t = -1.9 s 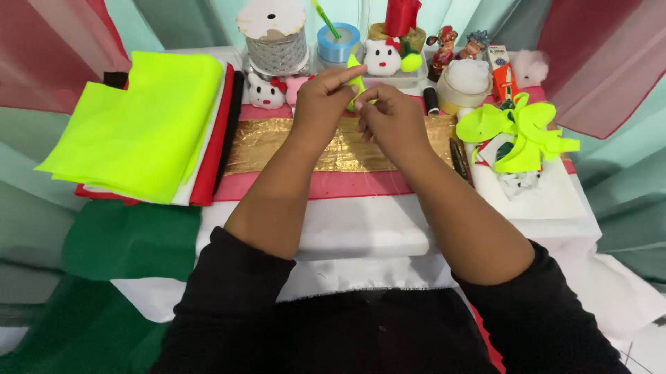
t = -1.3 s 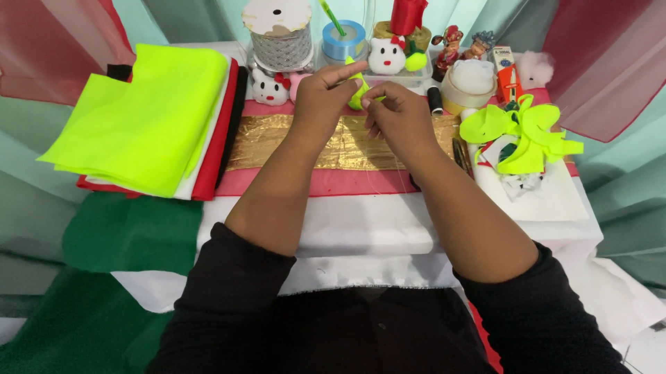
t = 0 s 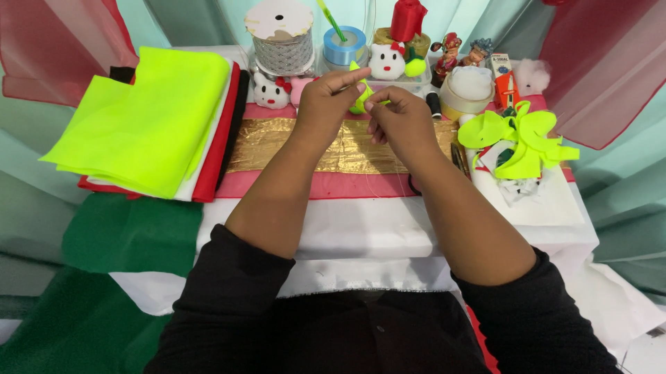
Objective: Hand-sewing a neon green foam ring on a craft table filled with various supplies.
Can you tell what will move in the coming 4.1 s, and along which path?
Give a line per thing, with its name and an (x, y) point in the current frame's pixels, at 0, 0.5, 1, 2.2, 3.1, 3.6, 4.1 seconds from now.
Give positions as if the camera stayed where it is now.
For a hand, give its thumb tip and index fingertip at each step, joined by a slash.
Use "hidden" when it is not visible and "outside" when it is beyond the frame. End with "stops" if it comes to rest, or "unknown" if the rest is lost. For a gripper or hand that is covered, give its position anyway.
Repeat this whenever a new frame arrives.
neon green foam ring: (361, 92) (364, 89) (366, 90) (378, 114) (359, 117) (361, 117) (368, 119)
left hand: (362, 87)/(367, 69) (364, 92)/(374, 71) (368, 96)/(376, 73) (367, 101)/(379, 77) (351, 105)/(373, 83) (351, 102)/(372, 80) (360, 111)/(377, 83)
right hand: (370, 106)/(367, 109) (369, 103)/(368, 108) (370, 99)/(370, 101) (383, 90)/(384, 91) unknown

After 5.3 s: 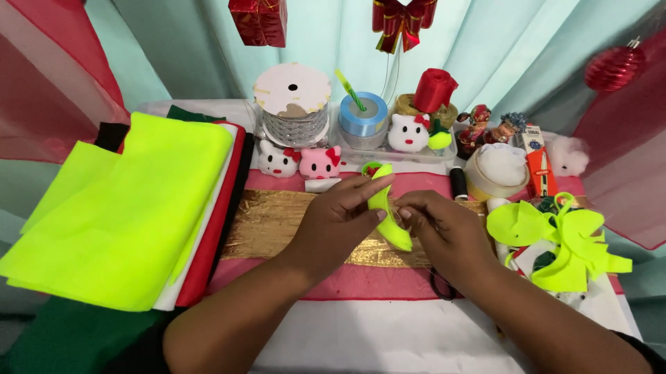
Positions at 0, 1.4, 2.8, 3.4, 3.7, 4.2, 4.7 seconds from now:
neon green foam ring: (384, 208) (386, 219) (387, 220) stops

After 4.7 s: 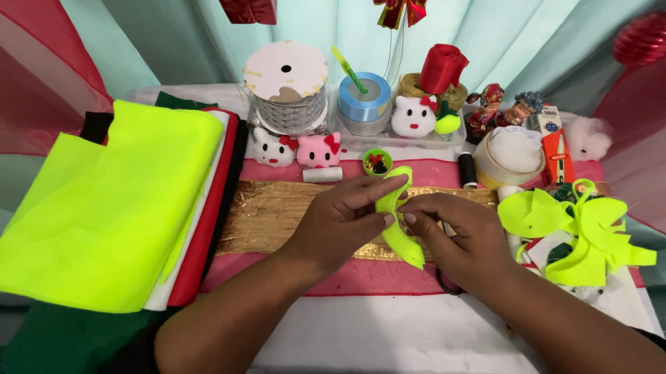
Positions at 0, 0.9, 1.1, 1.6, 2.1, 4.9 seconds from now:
neon green foam ring: (395, 218) (403, 225) (398, 213) (399, 209) (394, 211) (391, 196)
left hand: (388, 219)/(397, 176) (398, 223)/(403, 179) (392, 217)/(394, 171) (397, 231)/(403, 174) (397, 228)/(403, 175) (373, 208)/(387, 162)
right hand: (413, 209)/(402, 211) (416, 215)/(403, 215) (408, 212)/(401, 205) (410, 211)/(408, 200) (398, 219)/(395, 208) unknown

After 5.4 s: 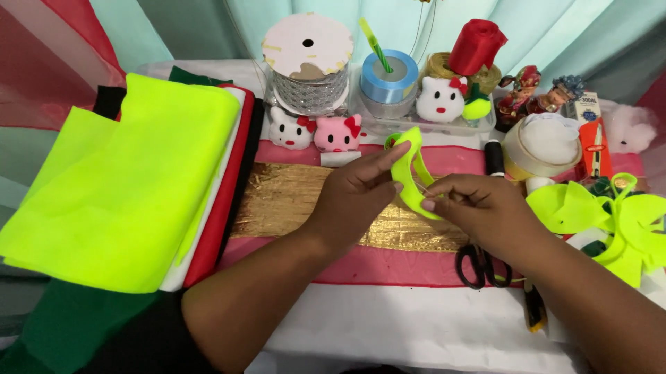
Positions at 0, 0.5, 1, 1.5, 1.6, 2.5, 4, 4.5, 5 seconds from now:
sewing needle with white thread: (429, 197) (446, 192) (460, 176) (460, 174) (460, 174) (460, 171) (423, 209) stops
left hand: (398, 189)/(406, 146) (396, 185)/(418, 157) (390, 172)/(404, 148) (388, 173)/(401, 154) (406, 187)/(412, 158) (412, 192)/(419, 171) (407, 201)/(420, 174) (407, 203)/(420, 175) (410, 201)/(427, 175)
right hand: (426, 204)/(423, 203) (452, 199)/(449, 186) (470, 176)/(469, 159) (448, 186)/(451, 198) (452, 181)/(453, 192) (470, 173)/(472, 170) (439, 221)/(427, 218) stops

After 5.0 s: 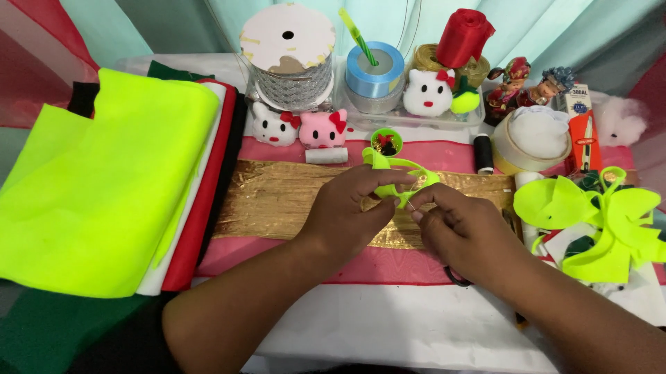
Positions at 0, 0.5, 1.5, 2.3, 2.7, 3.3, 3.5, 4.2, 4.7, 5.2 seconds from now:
neon green foam ring: (401, 179) (403, 178) (402, 203) (410, 210) (403, 202) (393, 196) (394, 187) (394, 178) (412, 204) (418, 229)
sewing needle with white thread: (409, 206) (408, 210) hidden (552, 129) (646, 102) (567, 138) (538, 150) (431, 199) (454, 191) (465, 211)
left hand: (394, 198)/(412, 171) (395, 199)/(417, 178) (401, 213)/(423, 177) (401, 220)/(423, 200) (390, 197)/(403, 187) (373, 187)/(389, 176) (371, 180)/(384, 166) (360, 165)/(369, 153) (377, 200)/(406, 187) (385, 226)/(421, 228)
right hand: (426, 218)/(413, 215) (420, 218)/(407, 217) (416, 204)/(413, 208) (556, 118)/(561, 119) outside/(653, 92) (645, 96)/(645, 109) (511, 171)/(499, 159) (441, 214)/(438, 211) (466, 185)/(461, 181) (477, 201)/(474, 199)

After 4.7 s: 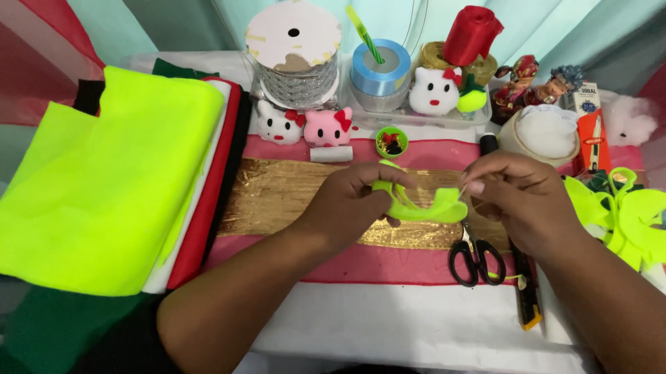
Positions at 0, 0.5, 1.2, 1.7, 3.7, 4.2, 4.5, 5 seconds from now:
neon green foam ring: (419, 204) (425, 229) (412, 218) (396, 198) (404, 210) (406, 210) (407, 204) (413, 212)
sewing needle with white thread: (461, 191) (473, 212) (429, 229) (424, 235) hidden hidden hidden (435, 210)
left hand: (383, 200)/(413, 187) (392, 226)/(428, 228) (392, 224)/(416, 222) (384, 198)/(407, 187) (393, 230)/(414, 177) (393, 230)/(416, 176) (393, 201)/(417, 172) (410, 209)/(419, 185)
right hand: (473, 185)/(469, 181) (484, 201)/(481, 199) (443, 229)/(435, 226) (437, 239)/(429, 238) unknown

